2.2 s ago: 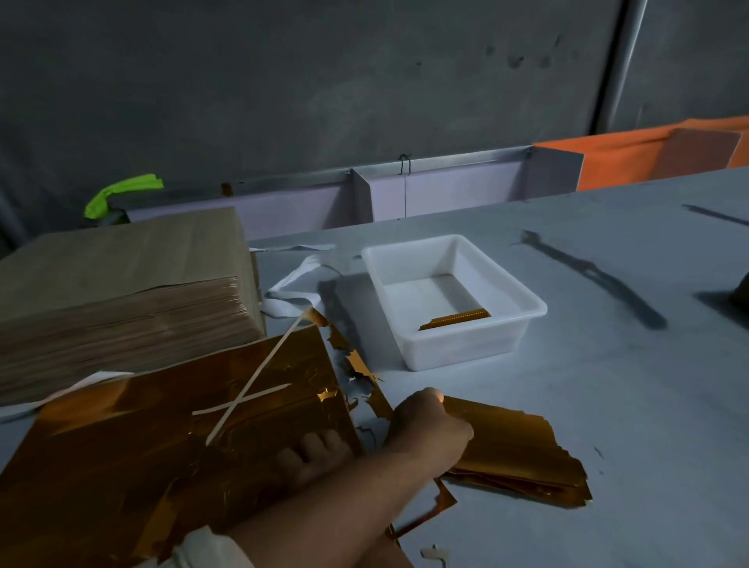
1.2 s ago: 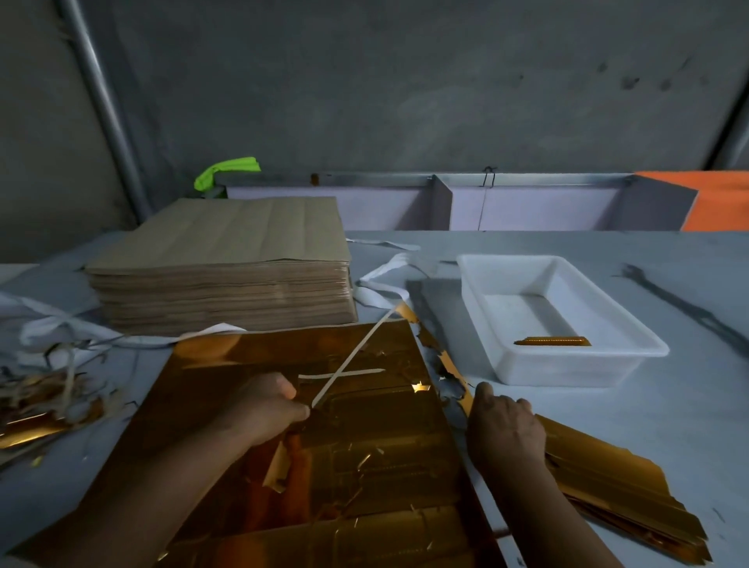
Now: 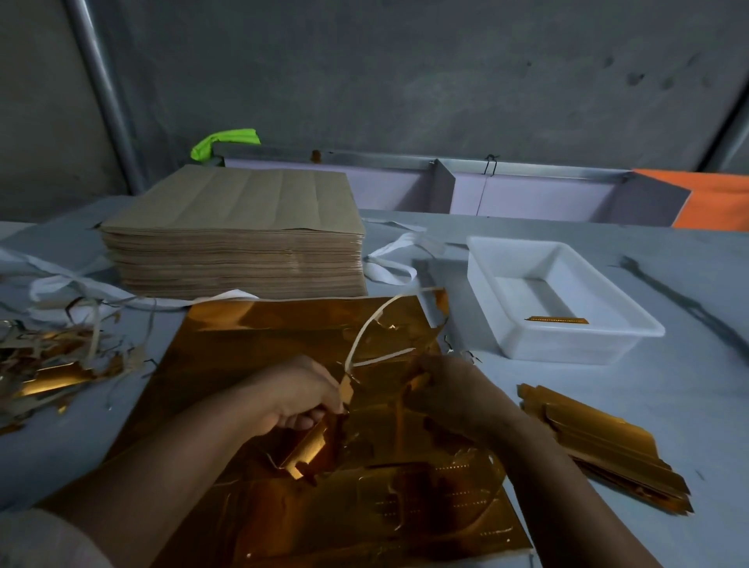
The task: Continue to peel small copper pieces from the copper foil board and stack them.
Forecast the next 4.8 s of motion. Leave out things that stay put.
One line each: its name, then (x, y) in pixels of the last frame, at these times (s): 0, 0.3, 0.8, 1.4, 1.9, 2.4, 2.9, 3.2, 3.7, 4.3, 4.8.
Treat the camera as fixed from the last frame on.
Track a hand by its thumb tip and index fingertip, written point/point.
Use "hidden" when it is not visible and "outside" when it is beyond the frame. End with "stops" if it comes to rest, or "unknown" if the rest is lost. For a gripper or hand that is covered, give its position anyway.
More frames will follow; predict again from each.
bunch of copper foil waste strips: (346, 386) (369, 433) (361, 396) (283, 315) (211, 306) (203, 319) (218, 334) (217, 341) (207, 365) (221, 356) (227, 350)
left hand: (338, 406)/(346, 395) (367, 448)/(377, 438) (379, 398)/(384, 389) (295, 316)/(296, 317) (246, 309)/(248, 305) (239, 320)/(239, 319) (230, 344)/(229, 341) (229, 359)/(228, 360) (256, 443)/(233, 421) (263, 374)/(253, 346) (247, 370)/(236, 347)
right hand: (400, 391)/(393, 376) (366, 409)/(361, 398) (368, 362)/(366, 360) (435, 371)/(433, 357) (408, 375)/(414, 350) (412, 342)/(413, 322) (332, 396)/(314, 376) (330, 383)/(341, 377) (338, 370)/(345, 380) (313, 378)/(317, 386) (305, 377)/(311, 391)

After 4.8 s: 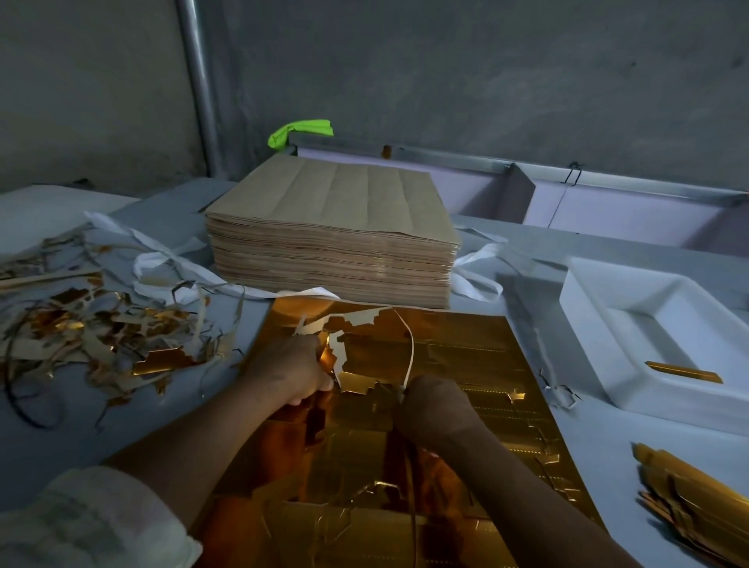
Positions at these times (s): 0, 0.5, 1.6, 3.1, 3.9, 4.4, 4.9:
bunch of copper foil waste strips: (351, 372) (370, 361) (355, 361) hidden hidden hidden hidden
small copper foil scrap: (516, 397) (516, 397) (516, 397) (516, 397) hidden hidden (580, 407)
left hand: (331, 376)/(320, 348) (371, 362)/(368, 359) (350, 341)/(353, 340) (330, 337)/(326, 336) (402, 404)/(391, 369) stops
right hand: (392, 395)/(401, 412) (381, 361)/(373, 363) (358, 326)/(347, 337) (420, 373)/(414, 367) (507, 387)/(517, 395) (543, 380)/(536, 390) (588, 428)/(572, 416)

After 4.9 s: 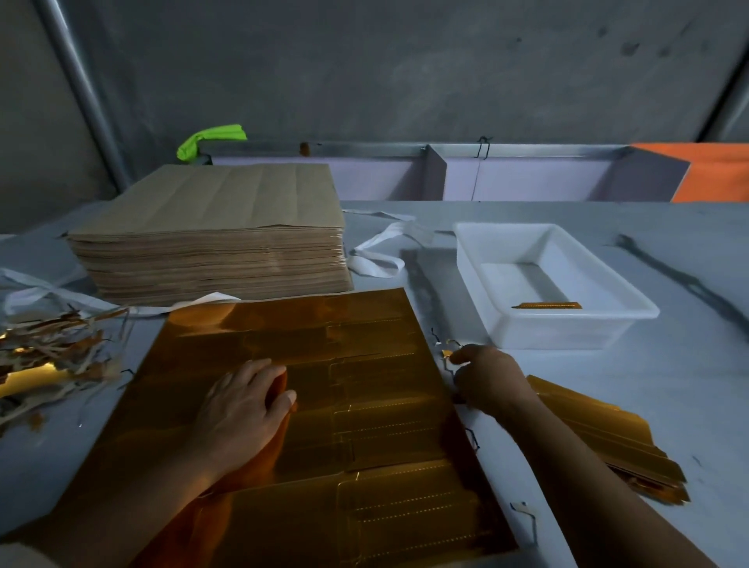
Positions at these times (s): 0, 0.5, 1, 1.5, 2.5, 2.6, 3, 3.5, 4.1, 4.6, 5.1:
left hand: (291, 388)/(285, 360) (291, 388)/(284, 359) (292, 388)/(284, 358) (291, 388)/(284, 358) (297, 388)/(287, 360) (302, 389)/(288, 359) (304, 437)/(286, 363) stops
right hand: (462, 371)/(453, 364) (467, 391)/(454, 388) (442, 388)/(438, 376) (441, 386)/(435, 370) (426, 388)/(421, 385) (422, 392)/(421, 392) (396, 437)/(414, 375) (394, 443)/(416, 376) (408, 481)/(414, 385) (409, 485)/(406, 379) (411, 483)/(405, 365)

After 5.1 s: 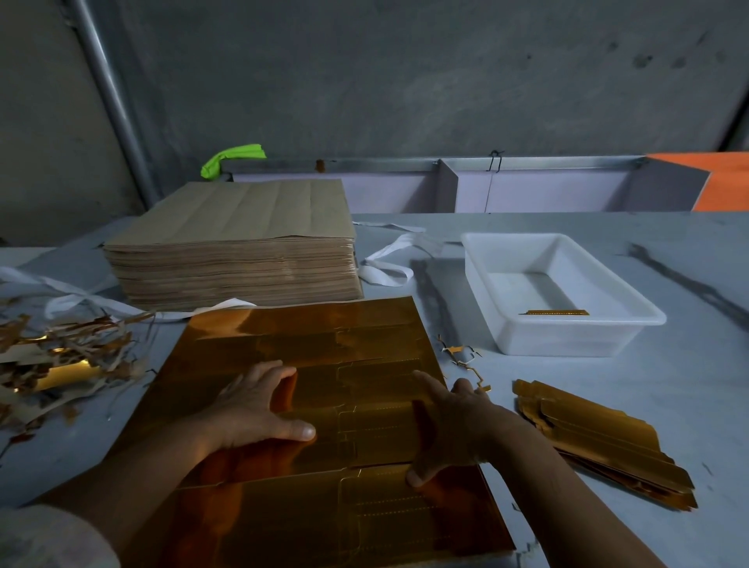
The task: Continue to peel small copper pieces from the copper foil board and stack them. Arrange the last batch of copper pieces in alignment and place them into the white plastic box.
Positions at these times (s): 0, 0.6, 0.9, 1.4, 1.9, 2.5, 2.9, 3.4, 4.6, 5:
stack of small copper pieces: (603, 442) (603, 442) (603, 442) (603, 442) (603, 442) (603, 442) (574, 434) (585, 442) (557, 376) (553, 377)
left hand: (312, 435)/(297, 365) (312, 435)/(297, 366) (312, 436)/(297, 365) (314, 436)/(300, 366) (315, 435)/(300, 367) (316, 434)/(301, 367) (318, 434)/(301, 366) (320, 435)/(302, 367) (539, 410)/(522, 360) (520, 379)/(518, 374)
right hand: (415, 481)/(411, 368) (414, 478)/(407, 376) (412, 480)/(407, 381) (412, 479)/(407, 388) (405, 440)/(400, 390) (438, 409)/(429, 394) (542, 409)/(560, 386) (571, 419)/(578, 412) (552, 394)/(546, 361) (546, 399)/(536, 375)

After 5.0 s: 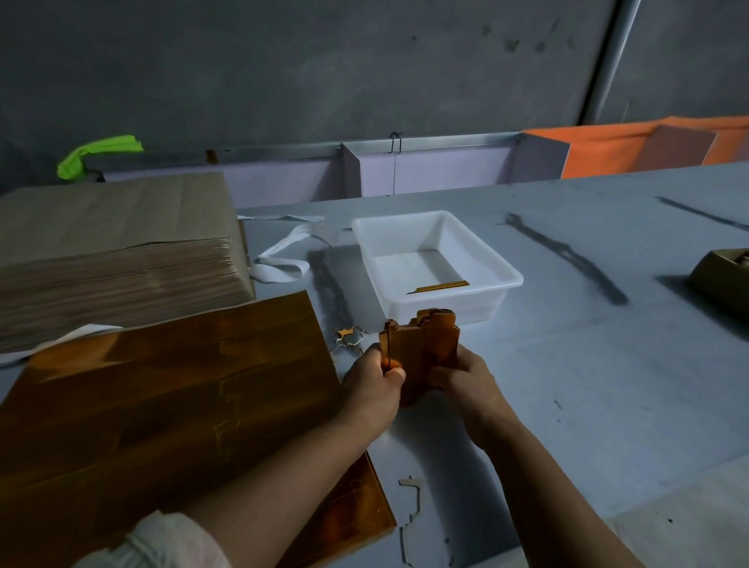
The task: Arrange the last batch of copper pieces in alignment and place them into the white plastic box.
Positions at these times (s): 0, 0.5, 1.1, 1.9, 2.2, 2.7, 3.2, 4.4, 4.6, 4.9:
stack of small copper pieces: (420, 354) (410, 340) (393, 360) (393, 327) (427, 336) (402, 347) (393, 357) (390, 366) (391, 361) (369, 341)
left hand: (400, 360)/(399, 355) (367, 356)/(356, 340) (355, 343)/(351, 326) (368, 367)/(357, 345) (351, 368)/(348, 355) (370, 317)/(373, 334) (380, 359)/(383, 349) (381, 375)/(378, 378) (383, 389)/(376, 378) (363, 363)/(357, 350)
right hand: (427, 373)/(413, 353) (423, 331)/(426, 324) (418, 362)/(410, 351) (404, 325)/(414, 309) (428, 335)/(435, 338) (412, 341)/(407, 325) (400, 326)/(390, 326) (439, 291)/(393, 295) (446, 289)/(402, 293) (434, 293)/(385, 308)

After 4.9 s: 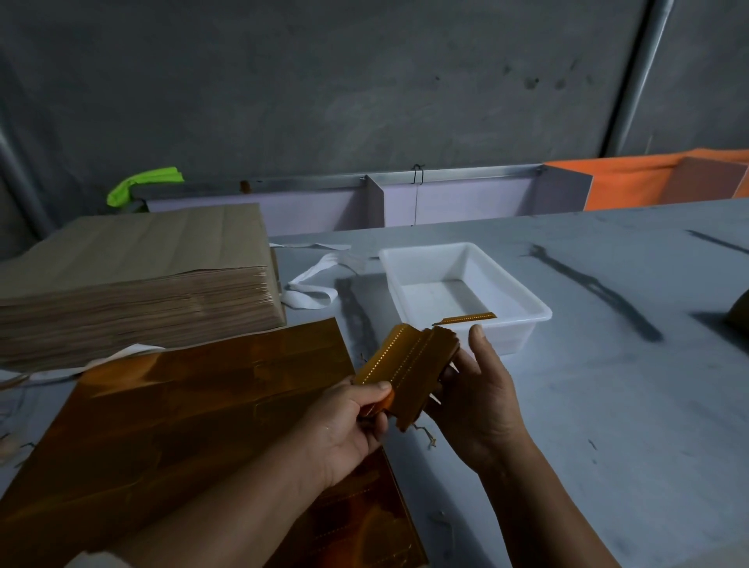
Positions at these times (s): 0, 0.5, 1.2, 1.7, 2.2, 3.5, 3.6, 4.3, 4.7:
stack of small copper pieces: (406, 372) (399, 368) (403, 376) (396, 388) (392, 393) (392, 388) (394, 382) stops
left hand: (395, 394)/(389, 380) (374, 358)/(384, 376) (372, 368)/(392, 386) (370, 374)/(377, 370) (380, 384)/(389, 385) (378, 394)/(366, 374) (379, 394)/(367, 358) (359, 397)/(359, 352) (360, 391)/(361, 350)
right hand: (467, 327)/(417, 339) (433, 362)/(414, 368) (437, 368)/(420, 376) (426, 367)/(409, 370) (419, 358)/(397, 368) (434, 384)/(429, 374) (436, 388)/(429, 383) (439, 393)/(429, 391) (446, 392)/(446, 368)

